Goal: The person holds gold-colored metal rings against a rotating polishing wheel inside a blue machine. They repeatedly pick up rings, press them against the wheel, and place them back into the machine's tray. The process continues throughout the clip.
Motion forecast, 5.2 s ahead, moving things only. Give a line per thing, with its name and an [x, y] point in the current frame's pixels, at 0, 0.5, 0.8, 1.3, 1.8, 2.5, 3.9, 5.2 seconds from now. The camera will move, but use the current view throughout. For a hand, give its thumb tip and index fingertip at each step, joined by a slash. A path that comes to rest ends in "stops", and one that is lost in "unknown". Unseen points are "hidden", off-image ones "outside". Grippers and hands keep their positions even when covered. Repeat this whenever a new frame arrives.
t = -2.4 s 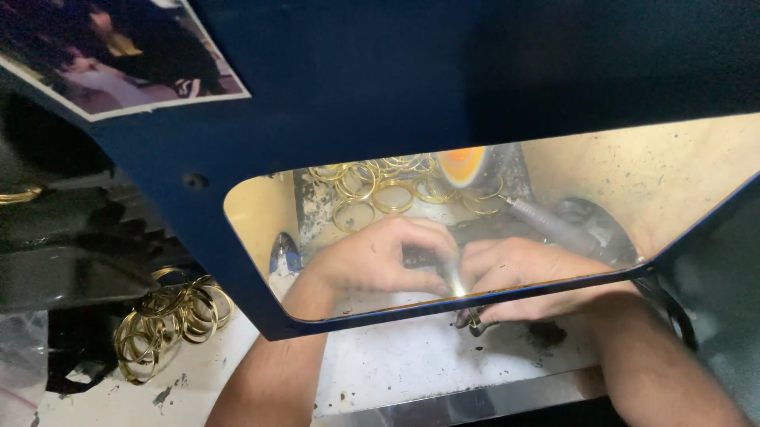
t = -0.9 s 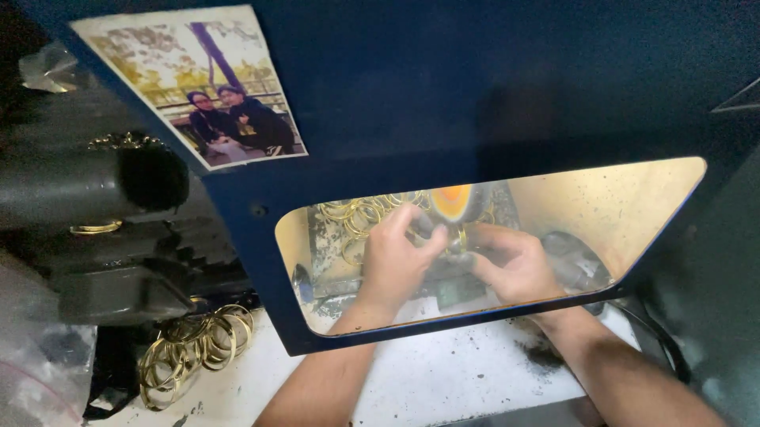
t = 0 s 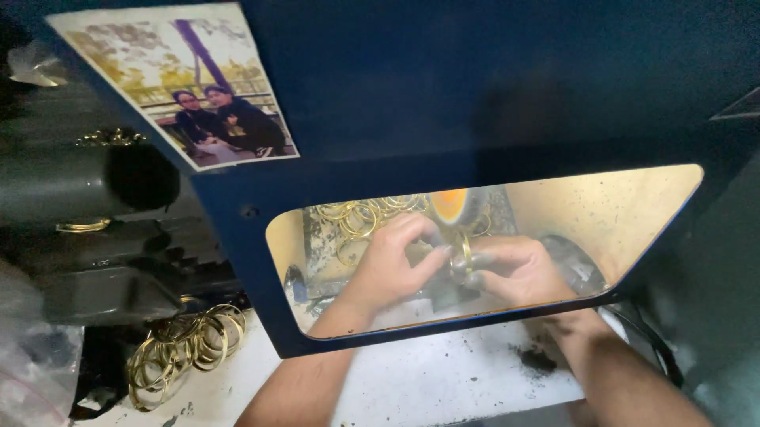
gold metal bangle: [462, 256] [456, 248] [460, 244] [459, 242] [469, 265] [452, 323] [458, 252] [455, 244]
left hand: [449, 249]/[438, 246] [442, 242]/[428, 242] [446, 240]/[428, 242] [444, 238]/[426, 243] [451, 260]/[448, 237] [447, 322]/[460, 303] [453, 235]/[439, 234] [451, 239]/[431, 236]
right hand: [460, 280]/[454, 271] [453, 266]/[454, 260] [457, 262]/[456, 253] [456, 255]/[453, 246] [468, 287]/[471, 288] [464, 327]/[470, 343] [460, 268]/[457, 264] [450, 247]/[449, 252]

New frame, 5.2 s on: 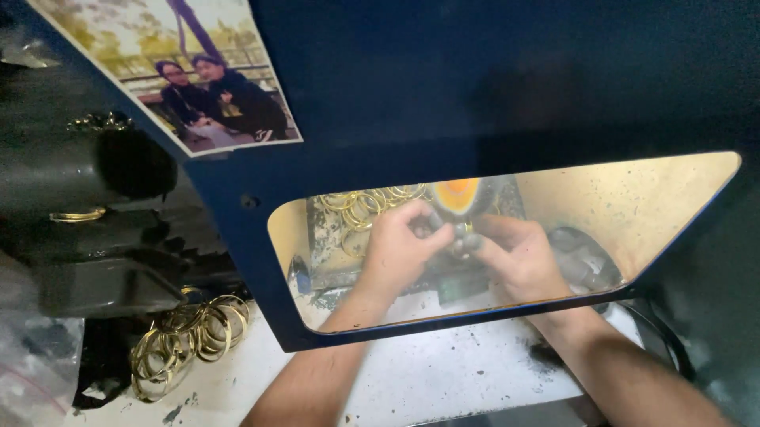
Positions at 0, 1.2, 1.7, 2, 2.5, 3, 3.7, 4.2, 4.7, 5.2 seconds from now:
gold metal bangle: [463, 236] [471, 317] [467, 232] [451, 224] [458, 314] [456, 319] [463, 237] [455, 229] [457, 238] [447, 225]
left hand: [459, 230]/[439, 228] [457, 308]/[469, 290] [445, 232]/[454, 228] [431, 213]/[440, 209] [447, 308]/[460, 295] [448, 314]/[461, 298] [450, 246]/[454, 232] [430, 217]/[441, 212] [437, 234]/[448, 223] [423, 215]/[432, 207]
right hand: [459, 239]/[458, 244] [480, 336]/[491, 339] [487, 235]/[478, 224] [468, 221]/[458, 222] [475, 332]/[482, 341] [467, 341]/[480, 346] [479, 237]/[465, 218] [469, 225]/[464, 209] [468, 246]/[471, 226] [465, 227]/[452, 221]

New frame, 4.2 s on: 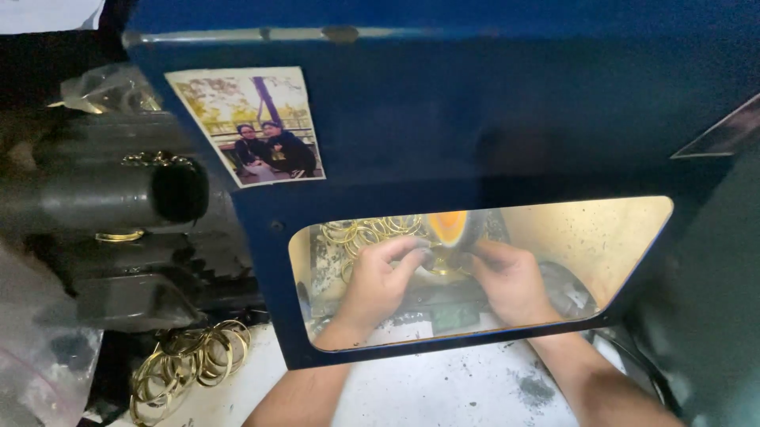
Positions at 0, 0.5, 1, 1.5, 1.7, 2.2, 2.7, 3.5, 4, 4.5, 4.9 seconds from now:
left hand: [423, 249]/[434, 245] [430, 264]/[439, 254] [417, 247]/[425, 240] [439, 261]/[438, 245] [436, 251]/[439, 241] [431, 247]/[431, 238] [427, 249]/[428, 236] [423, 258]/[421, 243] [432, 269]/[432, 256] [433, 247]/[437, 243] [428, 247]/[432, 241]
right hand: [460, 258]/[456, 243] [459, 277]/[461, 258] [457, 260]/[444, 254] [477, 262]/[468, 255] [477, 255]/[465, 250] [464, 246]/[450, 240] [459, 249]/[449, 246] [439, 283]/[441, 275] [459, 267]/[477, 255] [459, 256]/[455, 243] [459, 254]/[455, 244]

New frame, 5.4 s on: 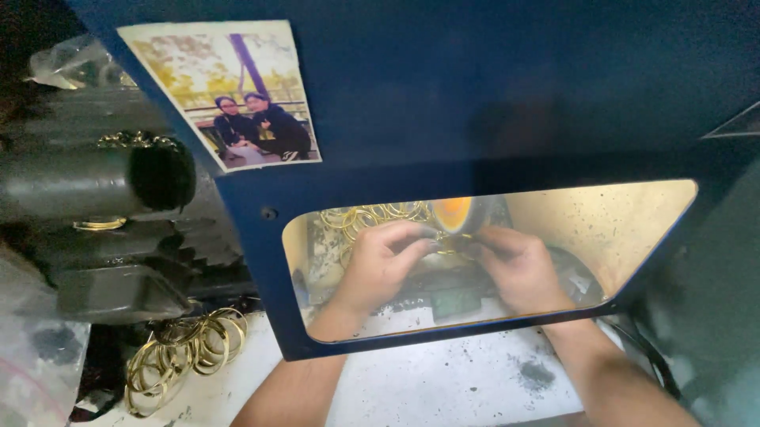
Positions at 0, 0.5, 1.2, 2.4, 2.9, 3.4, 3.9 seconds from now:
gold metal bangle: [452, 244] [445, 258] [447, 263] [449, 262] stops
right hand: [467, 250]/[461, 238] [456, 279]/[449, 258] [474, 283]/[450, 263] [475, 291]/[456, 263] [473, 287]/[454, 267] [474, 280]/[452, 261] [471, 283]/[448, 264]

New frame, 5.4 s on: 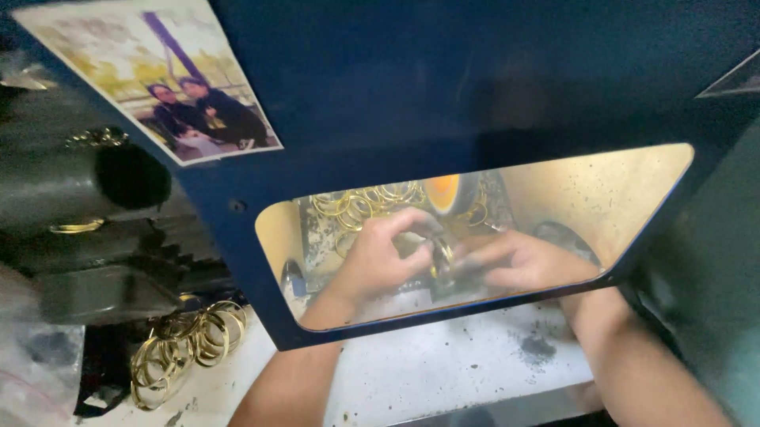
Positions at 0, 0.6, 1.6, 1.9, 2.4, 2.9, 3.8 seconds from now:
gold metal bangle: [442, 260] [454, 304] [445, 311] [450, 309] stops
left hand: [432, 249]/[440, 227] [463, 306]/[475, 271] [459, 311]/[470, 263] [464, 331]/[471, 265] [462, 327]/[467, 267] [449, 298]/[457, 256] [470, 320]/[479, 266]
right hand: [473, 282]/[448, 264] [481, 309]/[454, 316] [482, 321]/[464, 329] [486, 315]/[451, 314] [487, 322]/[439, 303] [491, 324]/[473, 348] [482, 321]/[459, 322]

